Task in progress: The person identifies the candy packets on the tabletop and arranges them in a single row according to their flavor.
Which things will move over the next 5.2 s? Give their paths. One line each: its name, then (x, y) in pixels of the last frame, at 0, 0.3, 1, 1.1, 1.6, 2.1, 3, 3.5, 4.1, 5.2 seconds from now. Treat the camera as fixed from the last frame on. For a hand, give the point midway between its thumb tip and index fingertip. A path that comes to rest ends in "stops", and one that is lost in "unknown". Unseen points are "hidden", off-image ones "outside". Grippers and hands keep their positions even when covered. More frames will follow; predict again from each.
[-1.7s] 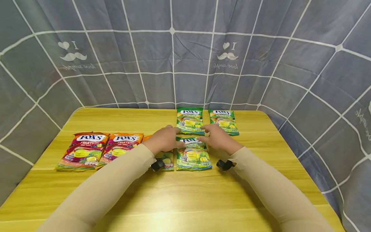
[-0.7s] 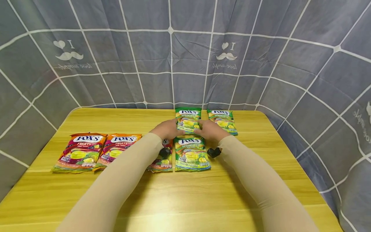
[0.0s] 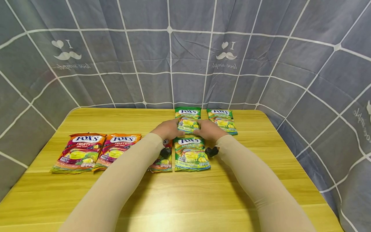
green Fox's candy packet: (188, 121) (188, 121) (188, 120) (188, 120) (189, 120) (189, 120) (201, 128) (210, 139) (217, 143) (223, 149)
left hand: (180, 126) (180, 126) (180, 125) (180, 125) (179, 123) (180, 123) (192, 134) (202, 145) (210, 148) (214, 152)
right hand: (193, 126) (193, 126) (194, 125) (194, 125) (193, 124) (195, 122) (208, 132) (217, 143) (224, 147) (228, 150)

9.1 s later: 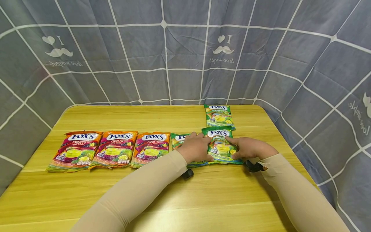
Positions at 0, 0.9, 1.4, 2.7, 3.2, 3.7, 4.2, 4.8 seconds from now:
green Fox's candy packet: (219, 117) (219, 117) (219, 117) (219, 117) (218, 117) (219, 116) (228, 101) (247, 126)
left hand: (211, 150) (211, 150) (211, 150) (203, 123) (206, 119) (211, 118) (219, 107) (241, 130)
right hand: (227, 149) (225, 149) (225, 149) (228, 119) (223, 117) (224, 115) (235, 101) (253, 121)

